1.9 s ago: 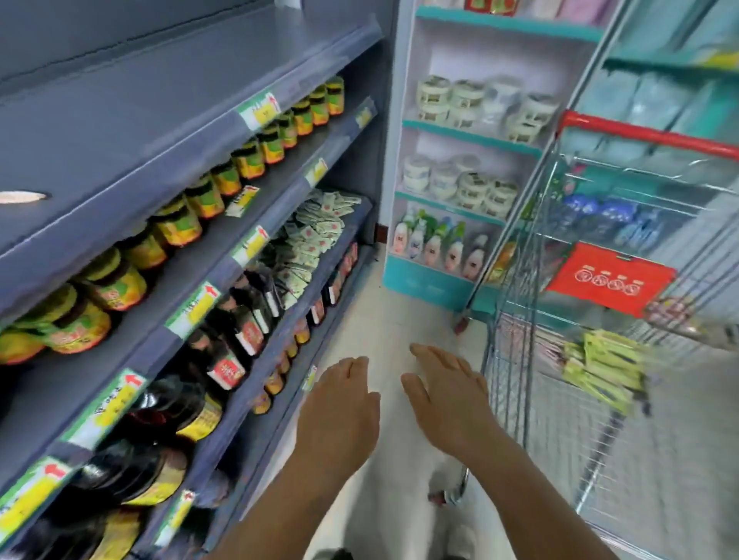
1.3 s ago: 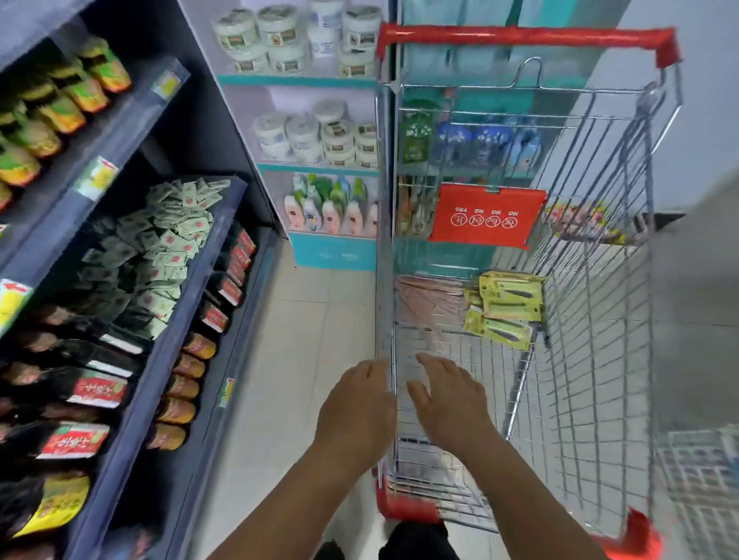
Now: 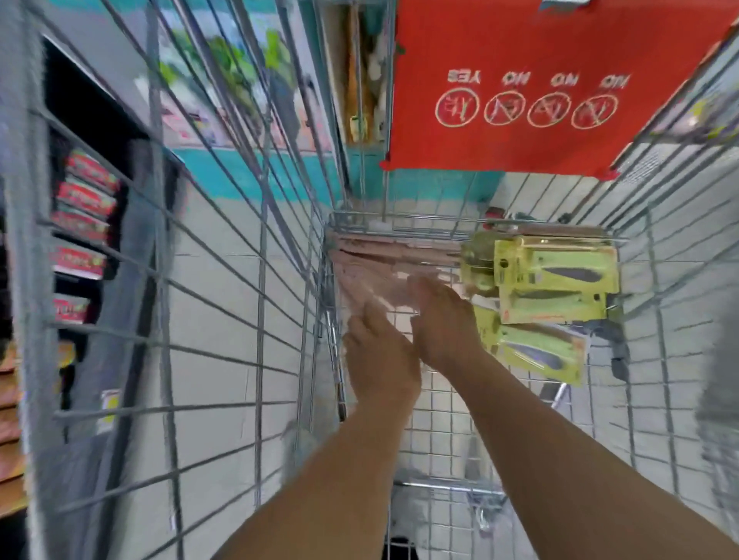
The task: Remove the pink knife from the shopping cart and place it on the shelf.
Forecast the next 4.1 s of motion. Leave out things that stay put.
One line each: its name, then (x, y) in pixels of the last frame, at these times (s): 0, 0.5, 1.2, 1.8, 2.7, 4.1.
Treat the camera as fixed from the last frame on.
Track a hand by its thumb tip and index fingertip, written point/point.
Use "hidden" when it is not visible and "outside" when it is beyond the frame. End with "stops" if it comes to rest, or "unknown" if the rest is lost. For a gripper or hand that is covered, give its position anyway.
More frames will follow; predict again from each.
bunch of pink knives: (356, 291) (353, 298) (368, 305) hidden hidden hidden
bunch of pink knives: (388, 284) (380, 284) (446, 286) hidden hidden hidden
left hand: (402, 336)/(369, 303) (365, 352)/(340, 321) (377, 411)/(367, 330) unknown
right hand: (414, 323)/(406, 284) (418, 324)/(403, 302) (476, 372)/(449, 340) unknown

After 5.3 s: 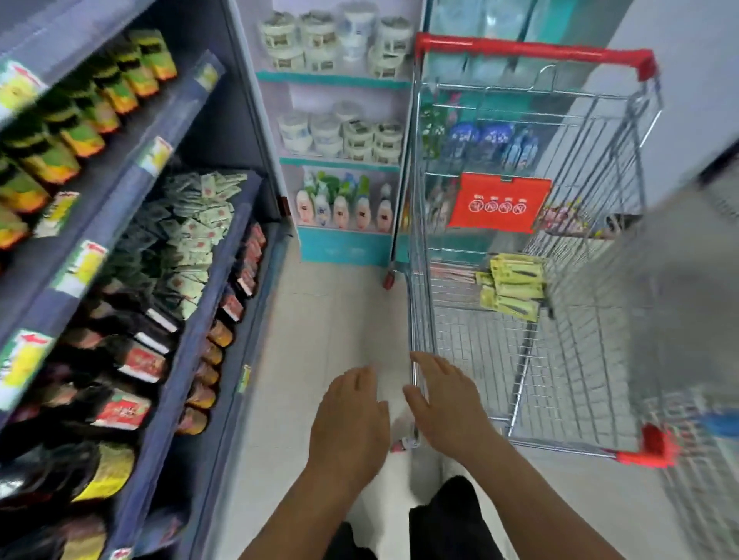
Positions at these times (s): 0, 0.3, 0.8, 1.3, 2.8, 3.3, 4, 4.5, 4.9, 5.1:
bunch of pink knives: (453, 274) (453, 274) (453, 274) (453, 274) (438, 272) (447, 286) (494, 201) (352, 150) outside outside
pink knife: hidden hidden hidden hidden hidden hidden (473, 204) (316, 139) outside outside
left hand: (382, 387)/(372, 348) (482, 332)/(469, 303) (489, 287)/(472, 266) (450, 291)/(439, 270) (438, 289)/(431, 284) (451, 284)/(451, 290) (481, 222)/(470, 216) (326, 186)/(300, 161) outside outside
right hand: (404, 379)/(409, 345) (492, 334)/(488, 309) (500, 281)/(496, 268) (465, 273)/(464, 260) (452, 279)/(450, 278) (453, 289)/(447, 297) (503, 228)/(499, 229) (381, 183)/(362, 160) (19, 252)/outside outside

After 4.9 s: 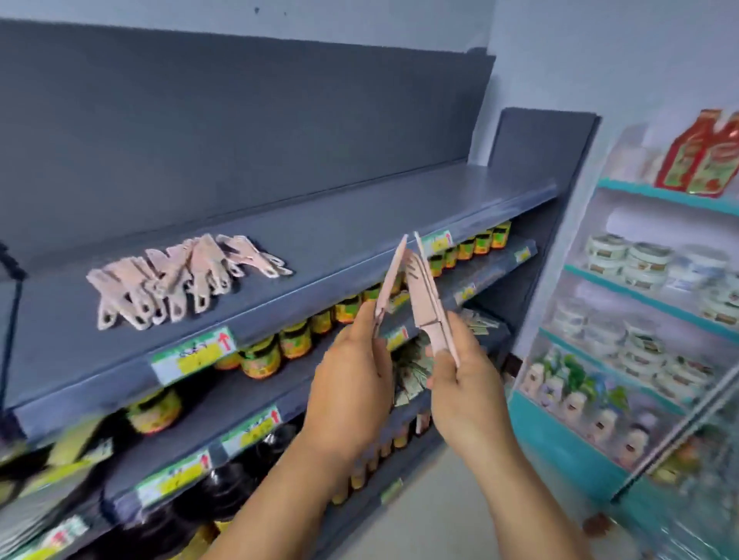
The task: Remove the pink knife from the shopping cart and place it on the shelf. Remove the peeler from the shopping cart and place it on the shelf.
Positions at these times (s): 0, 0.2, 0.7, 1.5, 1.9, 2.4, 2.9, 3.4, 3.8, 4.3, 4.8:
bunch of pink knives: (427, 300) (326, 270) (178, 230) (186, 251) (188, 259) (188, 259) hidden hidden hidden hidden hidden
pink knife: (390, 281) (274, 255) (123, 237) (144, 262) (150, 268) (150, 268) hidden hidden hidden hidden hidden
left hand: (378, 332)/(379, 299) (265, 306)/(265, 271) (130, 296)/(125, 253) (164, 276)/(150, 267) (181, 301)/(174, 276) (339, 502)/(342, 456) outside outside outside outside outside
right hand: (441, 347)/(438, 302) (344, 318)/(341, 269) (218, 272)/(198, 222) (184, 274)/(194, 245) (206, 285)/(216, 260) (363, 500)/(382, 462) outside outside outside outside outside

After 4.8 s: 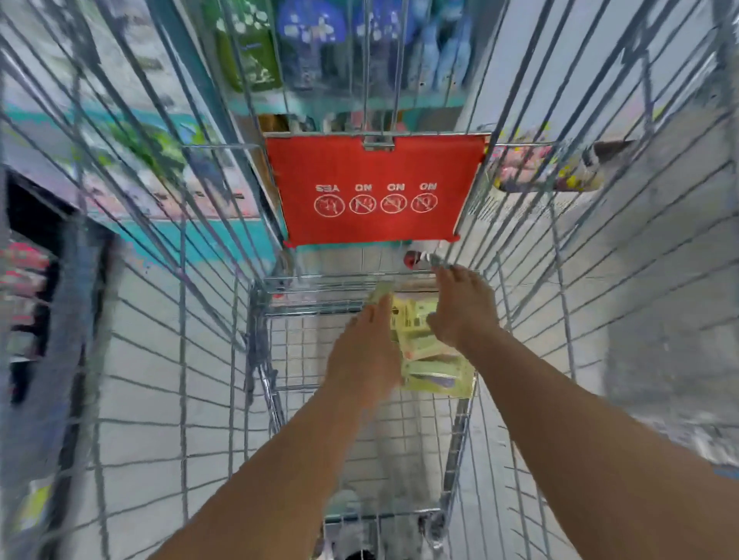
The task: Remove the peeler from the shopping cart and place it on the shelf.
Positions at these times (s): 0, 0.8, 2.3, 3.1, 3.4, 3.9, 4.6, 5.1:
bunch of yellow packaged peelers: (418, 309) (396, 357) (323, 428) (313, 451) (310, 459) (313, 470) outside hidden
left hand: (390, 337)/(384, 283) (375, 373)/(378, 325) (297, 439)/(290, 440) (286, 462)/(281, 465) (285, 458)/(286, 466) (293, 484)/(301, 473) outside unknown
right hand: (435, 313)/(439, 258) (383, 384)/(411, 329) (353, 377)/(381, 342) (331, 451)/(369, 421) (328, 444)/(359, 429) (323, 454)/(325, 467) outside/(153, 484) unknown

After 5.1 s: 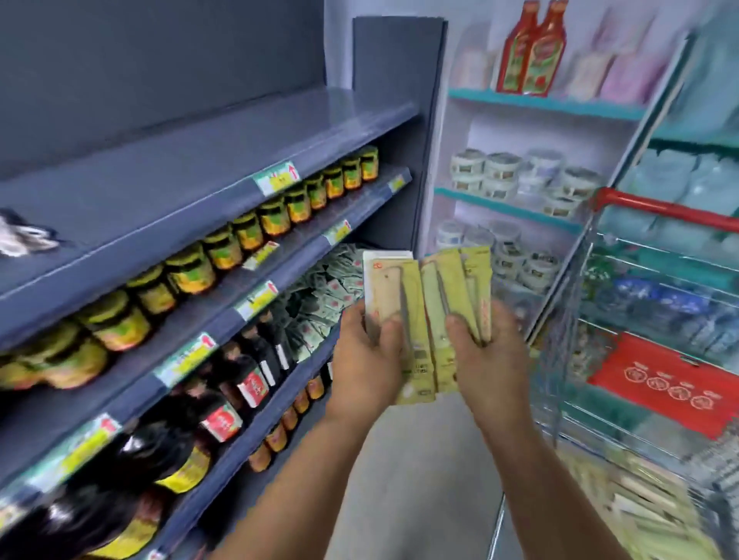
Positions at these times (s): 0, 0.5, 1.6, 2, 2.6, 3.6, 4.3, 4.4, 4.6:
bunch of yellow packaged peelers: (427, 321) (212, 214) (198, 140) (196, 147) (179, 123) hidden hidden hidden hidden
left hand: (396, 312)/(388, 311) (205, 207)/(194, 202) (171, 134)/(159, 144) (173, 130)/(161, 136) (287, 168)/(282, 144) (537, 381)/(546, 363) (649, 445)/(666, 439) (649, 450)/(667, 444) (639, 453)/(654, 449)
right hand: (451, 316)/(466, 300) (276, 216)/(299, 165) (211, 128)/(218, 115) (212, 127)/(219, 120) (301, 171)/(314, 151) (568, 413)/(588, 414) (671, 481)/(699, 505) (673, 488)/(704, 519) (664, 500)/(699, 539)

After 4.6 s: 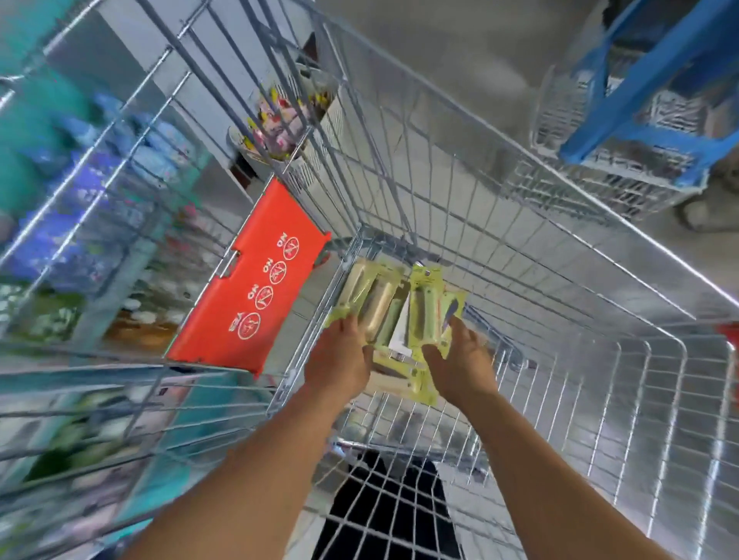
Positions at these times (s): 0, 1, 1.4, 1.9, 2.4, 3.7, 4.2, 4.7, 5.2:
bunch of yellow packaged cream peelers: (369, 300) (377, 295) (387, 300) (388, 301) (378, 312) (368, 316) (348, 303) outside hidden
bunch of yellow packaged green peelers: (432, 312) (429, 300) (434, 309) (432, 308) (411, 309) (406, 310) (416, 283) outside hidden
left hand: (369, 342)/(357, 314) (382, 313)/(349, 283) (389, 309)/(369, 299) (395, 314)/(373, 305) (393, 322)/(364, 306) (381, 328)/(361, 317) (371, 320)/(346, 310) outside unknown
right hand: (426, 344)/(452, 315) (422, 328)/(448, 294) (426, 322)/(445, 329) (420, 317)/(448, 311) (403, 321)/(421, 310) (400, 312)/(413, 321) (415, 301)/(432, 311) outside/(19, 361) unknown

